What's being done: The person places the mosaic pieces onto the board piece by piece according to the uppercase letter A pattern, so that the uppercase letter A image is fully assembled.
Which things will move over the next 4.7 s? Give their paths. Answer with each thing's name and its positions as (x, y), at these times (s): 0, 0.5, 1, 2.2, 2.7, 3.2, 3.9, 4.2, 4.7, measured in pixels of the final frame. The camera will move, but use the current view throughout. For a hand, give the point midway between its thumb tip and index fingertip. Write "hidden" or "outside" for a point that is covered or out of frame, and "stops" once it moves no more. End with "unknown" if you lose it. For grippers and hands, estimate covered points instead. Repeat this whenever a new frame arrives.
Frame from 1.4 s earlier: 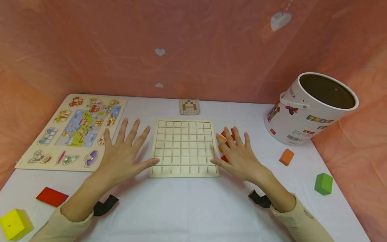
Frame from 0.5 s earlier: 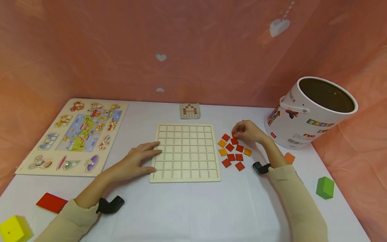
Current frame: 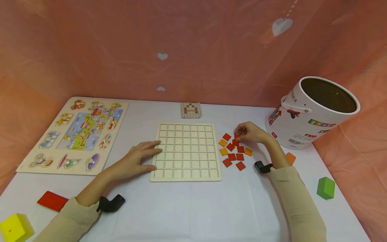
red square mosaic tile: (238, 138) (216, 125) (185, 125) stops
red square mosaic tile: (227, 137) (227, 137) (227, 137) (227, 137) (227, 137) (228, 135) (179, 131) stops
right hand: (233, 137) (214, 124) (183, 123) (218, 132) (224, 137) (222, 135) (175, 129) (174, 131) (175, 133)

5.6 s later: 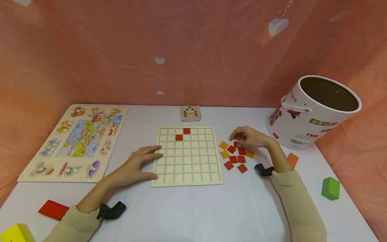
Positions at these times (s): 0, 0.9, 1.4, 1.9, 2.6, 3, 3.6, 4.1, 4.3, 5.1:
red square mosaic tile: (236, 145) (238, 142) (202, 132) (195, 136) stops
red square mosaic tile: (232, 149) (232, 149) (232, 149) (232, 149) (232, 149) (232, 149) (231, 149) (228, 144) (214, 138) (172, 143)
right hand: (231, 143) (232, 142) (199, 131) (191, 135) (199, 136) (224, 144) (228, 149) (222, 144) (209, 138) (168, 142)

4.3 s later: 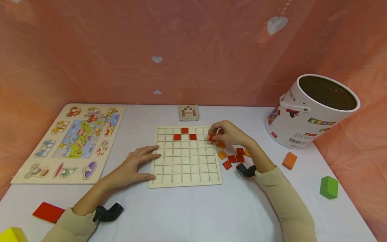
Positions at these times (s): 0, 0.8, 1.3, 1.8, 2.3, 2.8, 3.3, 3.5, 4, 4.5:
red square mosaic tile: (212, 138) (170, 143) stops
red square mosaic tile: (240, 151) (240, 151) (240, 151) (240, 151) (240, 151) (240, 152) (222, 144) (198, 146) (174, 153) (173, 153)
right hand: (208, 138) (166, 142) (167, 143) (172, 156) (230, 148) (236, 153) (218, 146) (195, 146) (171, 152) (175, 164)

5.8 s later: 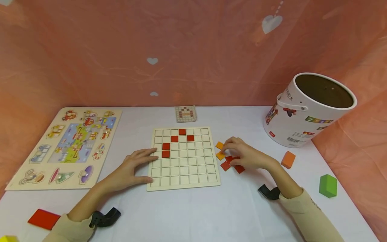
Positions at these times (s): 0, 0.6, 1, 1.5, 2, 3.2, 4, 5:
red square mosaic tile: hidden (239, 160) (210, 154) (172, 162) (169, 162) (165, 162) stops
red square mosaic tile: (229, 159) (229, 159) (229, 159) (229, 159) (229, 159) (230, 161) (214, 146) (199, 144)
right hand: (221, 159) (234, 160) (205, 154) (169, 159) (171, 171) (223, 156) (210, 147) (195, 143)

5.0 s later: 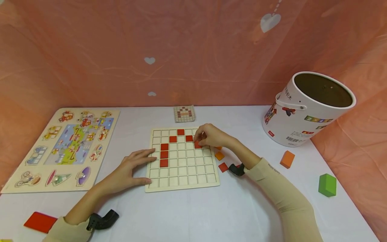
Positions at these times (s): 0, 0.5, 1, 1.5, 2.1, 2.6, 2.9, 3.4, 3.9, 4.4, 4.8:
red square mosaic tile: (223, 167) (223, 167) (224, 168) (225, 169) (201, 152) stops
red square mosaic tile: (238, 170) (238, 170) (238, 170) (238, 170) (238, 170) (238, 170) (238, 170) (238, 170) (238, 170) (236, 170) (208, 160)
right hand: (194, 144) (208, 152) (218, 169) (220, 172) (199, 151) (196, 152) (195, 155) (209, 158) (234, 170) (232, 170) (207, 160)

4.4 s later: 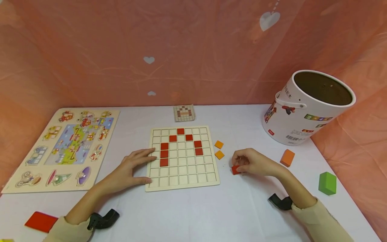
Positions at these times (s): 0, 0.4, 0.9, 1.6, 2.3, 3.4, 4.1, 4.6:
red square mosaic tile: (236, 169) (208, 159) (201, 160) stops
orange square mosaic tile: (219, 145) (219, 145) (219, 145) (219, 145) (219, 145) (218, 145) (175, 150) (172, 154)
right hand: (232, 169) (207, 159) (197, 159) (200, 174) (215, 151) (214, 145) (171, 148) (170, 152)

